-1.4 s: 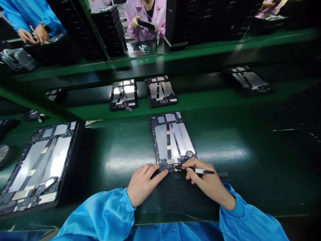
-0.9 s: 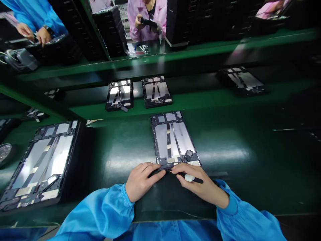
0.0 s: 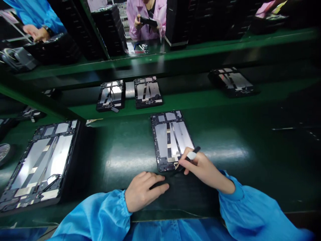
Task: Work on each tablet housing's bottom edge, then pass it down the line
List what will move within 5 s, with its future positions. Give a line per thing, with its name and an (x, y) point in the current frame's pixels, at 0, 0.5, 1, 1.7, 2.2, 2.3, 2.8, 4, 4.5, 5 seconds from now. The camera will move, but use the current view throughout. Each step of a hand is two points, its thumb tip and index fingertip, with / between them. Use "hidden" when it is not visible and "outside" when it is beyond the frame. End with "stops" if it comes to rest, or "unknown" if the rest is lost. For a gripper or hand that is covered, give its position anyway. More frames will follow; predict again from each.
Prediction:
black tweezers with white tape: (190, 157) (175, 149) (175, 150) (175, 150) (186, 154) (188, 153) (187, 154) (196, 146) (191, 142) (208, 140)
open black tablet housing: (148, 92) (148, 92) (148, 92) (148, 92) (148, 92) (148, 92) (148, 92) (148, 92) (116, 92) (139, 111)
left hand: (163, 188)/(168, 184) (160, 176)/(163, 173) (160, 176)/(163, 173) (158, 175)/(166, 171) (157, 174)/(166, 170) (158, 174)/(166, 170) (157, 174)/(167, 168) (138, 93)/(135, 91) (107, 97)/(105, 98) unknown
right hand: (175, 161)/(179, 165) (164, 156)/(170, 156) (165, 155)/(169, 157) (165, 155)/(169, 157) (177, 155)/(179, 160) (177, 155)/(180, 159) (177, 154)/(180, 158) (188, 142)/(186, 145) (185, 139)/(178, 138) (202, 136)/(195, 130)

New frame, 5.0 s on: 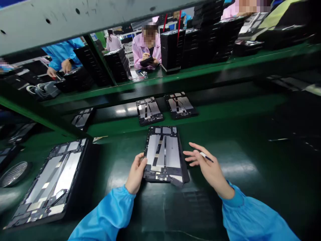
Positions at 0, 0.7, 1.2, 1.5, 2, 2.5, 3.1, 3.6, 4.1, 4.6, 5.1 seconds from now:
black tweezers with white tape: (202, 154) (195, 183) (179, 184) (178, 184) (175, 187) (175, 187) (185, 190) (195, 184) (185, 192) (185, 193) (180, 196)
open black tablet housing: (137, 129) (169, 154) stops
right hand: (195, 151)/(190, 145) (185, 179)/(180, 167) (170, 179)/(164, 174) (169, 181)/(163, 176) (170, 182)/(161, 176) (171, 181)/(162, 176) (176, 187)/(173, 187) (182, 181)/(180, 183) (175, 190)/(170, 189) (175, 191)/(171, 190) (171, 199)/(174, 202)

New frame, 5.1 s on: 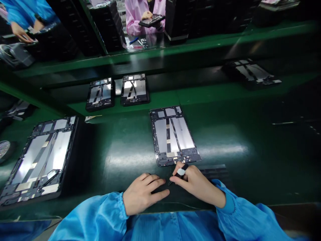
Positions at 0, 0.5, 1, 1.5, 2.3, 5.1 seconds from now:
black tweezers with white tape: (180, 173) (181, 145) (175, 143) (175, 143) (186, 146) (208, 135)
left hand: (160, 193)/(170, 191) (159, 175)/(163, 170) (158, 171)/(163, 166) (157, 170)/(163, 166) (156, 168)/(165, 164) unknown
right hand: (170, 176)/(173, 179) (170, 151)/(175, 153) (165, 150)/(169, 151) (165, 149)/(170, 151) (177, 149)/(179, 153) (198, 129)/(191, 124)

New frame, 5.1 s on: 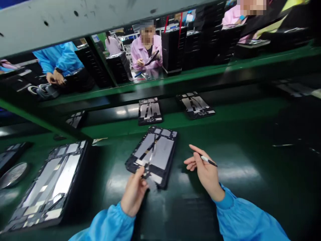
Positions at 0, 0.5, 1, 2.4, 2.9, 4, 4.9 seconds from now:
black tweezers with white tape: (205, 159) hidden hidden (176, 188) (175, 188) (197, 189) (187, 195)
open black tablet housing: hidden (164, 158) (170, 161) (173, 155) stops

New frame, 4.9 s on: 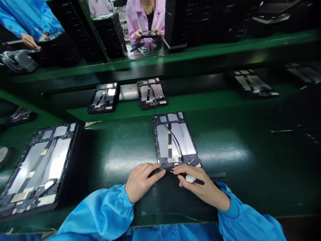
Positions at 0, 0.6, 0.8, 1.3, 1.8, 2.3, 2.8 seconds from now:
black tweezers with white tape: (189, 178) (182, 189) (185, 185) (177, 149) (175, 149) (177, 149) (189, 154)
left hand: (158, 174)/(165, 170) (163, 208)/(172, 207) (164, 208)/(172, 207) (159, 175)/(163, 171) (159, 175)/(163, 171) (157, 176)/(165, 170) (157, 175)/(165, 170)
right hand: (178, 176)/(173, 175) (171, 192)/(176, 196) (174, 184)/(178, 189) (166, 154)/(171, 155) (165, 154)/(170, 155) (168, 153)/(173, 155) (178, 155)/(182, 159)

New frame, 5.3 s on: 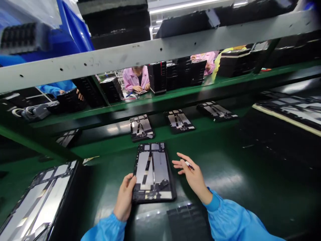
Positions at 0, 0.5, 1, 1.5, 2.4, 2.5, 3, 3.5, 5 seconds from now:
black tweezers with white tape: (187, 163) (199, 189) (175, 205) (172, 199) (170, 206) (169, 205) (181, 205) (184, 204) (167, 179)
right hand: (181, 160)/(176, 154) (190, 195)/(185, 175) (168, 201)/(159, 194) (163, 198)/(157, 191) (167, 199)/(155, 194) (166, 198)/(155, 193) (172, 204)/(167, 202) (174, 202)/(169, 201) (158, 185)/(163, 185)

